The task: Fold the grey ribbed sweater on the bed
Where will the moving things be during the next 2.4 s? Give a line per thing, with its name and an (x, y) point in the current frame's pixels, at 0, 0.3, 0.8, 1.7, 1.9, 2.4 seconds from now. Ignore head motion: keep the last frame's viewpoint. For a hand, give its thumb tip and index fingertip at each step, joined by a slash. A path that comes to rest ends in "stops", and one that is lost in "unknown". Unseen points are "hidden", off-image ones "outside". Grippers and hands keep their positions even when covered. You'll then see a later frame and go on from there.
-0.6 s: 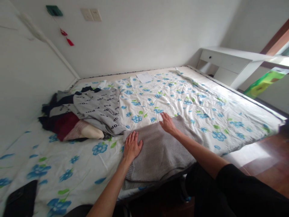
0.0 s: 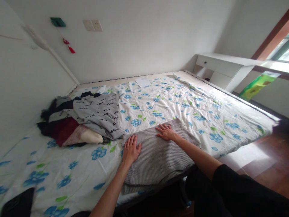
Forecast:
left hand: (139, 144)/(137, 136) (139, 144)/(137, 136) (138, 144)/(137, 136) (139, 143)/(136, 136) (136, 142)/(131, 136) (135, 142)/(130, 136)
right hand: (157, 134)/(156, 127) (171, 127)/(171, 122) (175, 124)/(178, 122) (157, 138)/(157, 131) (173, 128)/(174, 123) (148, 135)/(150, 127)

